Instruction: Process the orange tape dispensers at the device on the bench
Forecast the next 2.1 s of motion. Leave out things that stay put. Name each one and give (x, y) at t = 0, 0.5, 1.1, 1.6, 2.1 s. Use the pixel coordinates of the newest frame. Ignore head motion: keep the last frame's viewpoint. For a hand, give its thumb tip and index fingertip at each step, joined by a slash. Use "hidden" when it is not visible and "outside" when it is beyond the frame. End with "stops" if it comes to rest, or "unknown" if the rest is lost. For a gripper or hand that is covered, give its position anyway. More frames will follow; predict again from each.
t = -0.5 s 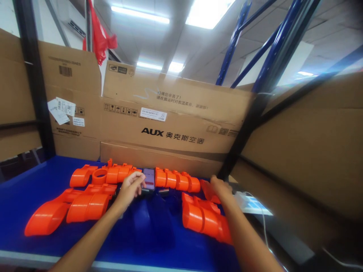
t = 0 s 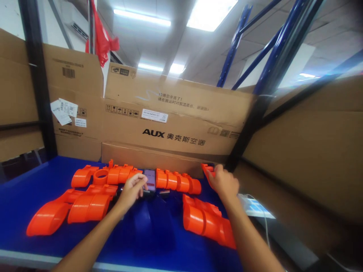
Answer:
orange tape dispenser: (210, 175) (157, 181) (144, 200) (148, 202) (149, 205)
left hand: (146, 178)/(146, 181) (147, 180)/(148, 169) (145, 178)/(147, 174) (147, 180)/(149, 175) (149, 181)/(151, 176)
right hand: (209, 170)/(216, 171) (158, 181)/(164, 177) (158, 181)/(157, 185) (157, 184)/(155, 184) (159, 188)/(159, 192)

